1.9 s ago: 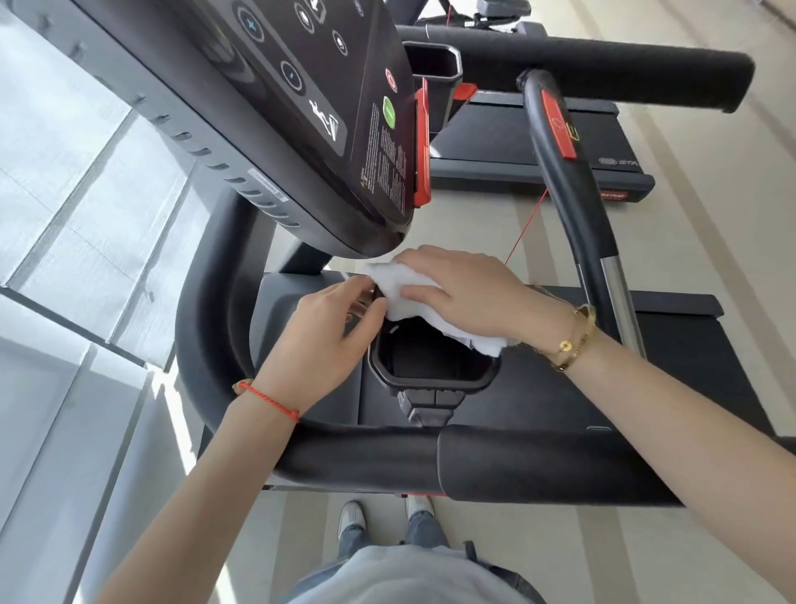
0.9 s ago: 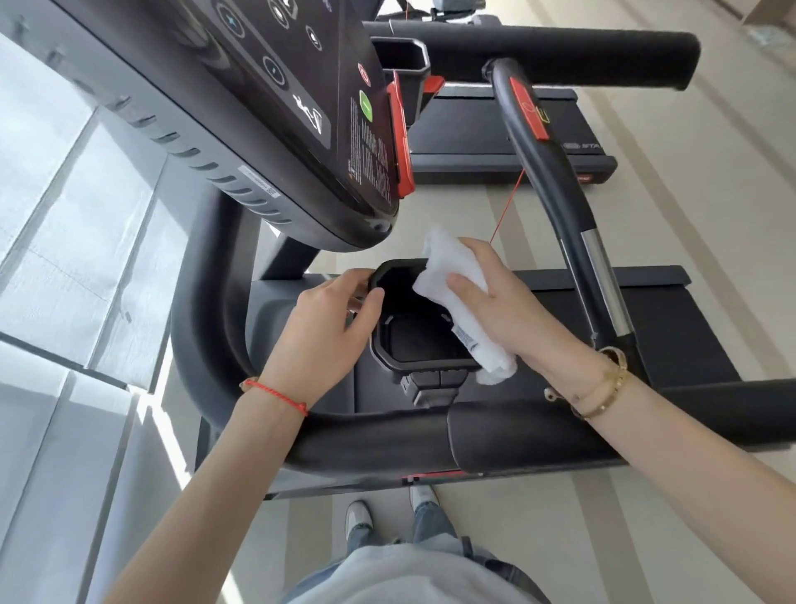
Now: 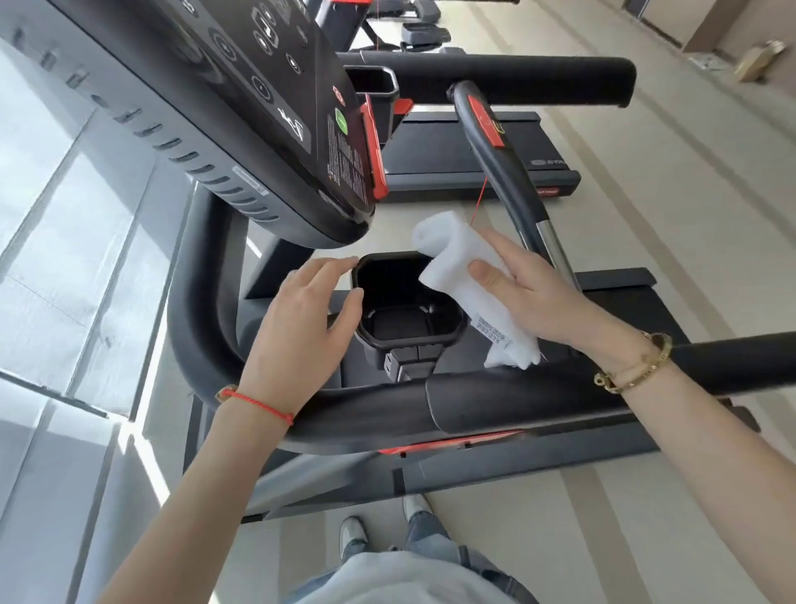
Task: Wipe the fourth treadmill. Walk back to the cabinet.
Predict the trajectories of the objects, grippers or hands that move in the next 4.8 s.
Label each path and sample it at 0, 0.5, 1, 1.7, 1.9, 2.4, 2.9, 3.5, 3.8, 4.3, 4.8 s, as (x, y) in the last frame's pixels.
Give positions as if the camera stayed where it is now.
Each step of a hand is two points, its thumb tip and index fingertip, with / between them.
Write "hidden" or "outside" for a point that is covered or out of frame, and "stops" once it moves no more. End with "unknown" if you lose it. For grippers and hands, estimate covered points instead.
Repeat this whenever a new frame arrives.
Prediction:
white towel: (473, 284) (477, 402) (548, 389) (727, 365) (779, 363) outside (793, 360) outside outside outside outside
left hand: (356, 292)/(356, 259) (369, 373)/(380, 344) (435, 380)/(442, 361) (650, 356)/(630, 365) (652, 352)/(634, 362) (649, 352)/(634, 358) (687, 350)/(678, 352) outside outside outside outside
right hand: (464, 259)/(446, 237) (435, 422)/(434, 374) (504, 379)/(513, 366) (702, 351)/(693, 350) (752, 351)/(740, 343) (769, 339)/(760, 344) (764, 356)/(749, 336) outside outside outside outside

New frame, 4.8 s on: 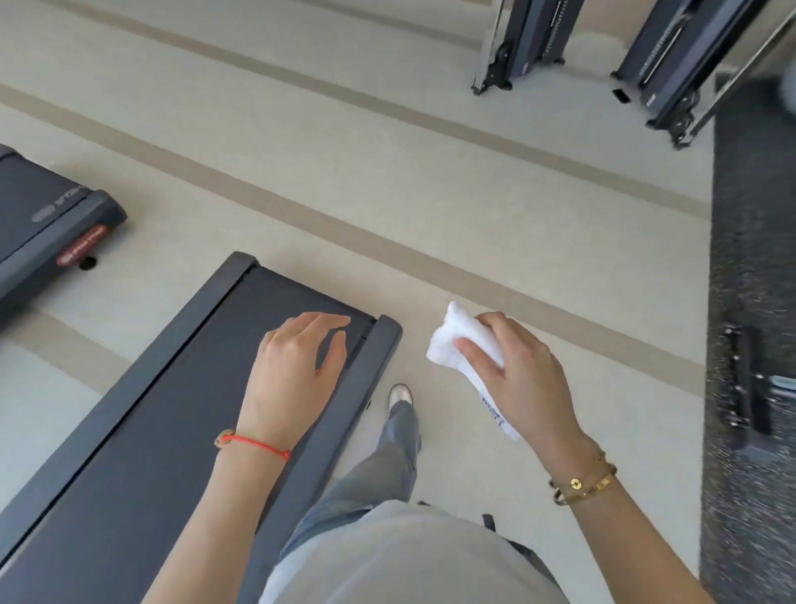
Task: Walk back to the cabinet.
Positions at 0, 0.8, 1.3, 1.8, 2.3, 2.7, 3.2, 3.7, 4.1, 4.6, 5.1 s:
white towel: (471, 354) (500, 80) outside outside outside outside outside outside outside outside outside
left hand: (335, 340)/(344, 325) (409, 77)/(415, 73) outside outside outside outside outside outside outside outside outside
right hand: (463, 341)/(474, 338) (497, 67)/(501, 76) outside outside outside outside outside outside outside outside outside

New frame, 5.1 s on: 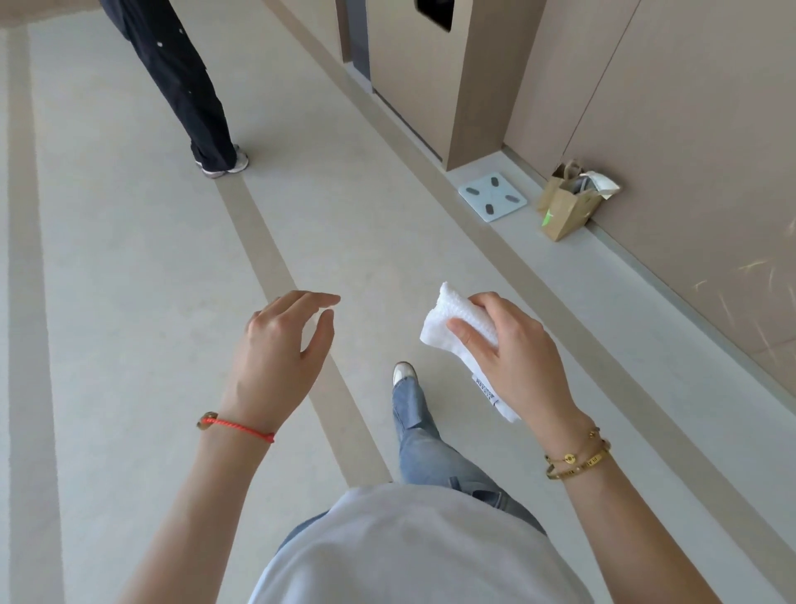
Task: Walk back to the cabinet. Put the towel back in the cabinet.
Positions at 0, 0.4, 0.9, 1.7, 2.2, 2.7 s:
white towel: (464, 336) (431, 126) (397, 28) outside outside outside
left hand: (320, 316)/(333, 305) (333, 107)/(341, 104) (331, 9)/(337, 7) outside outside outside
right hand: (456, 320)/(469, 319) (424, 110)/(436, 120) (392, 14)/(401, 26) outside outside outside

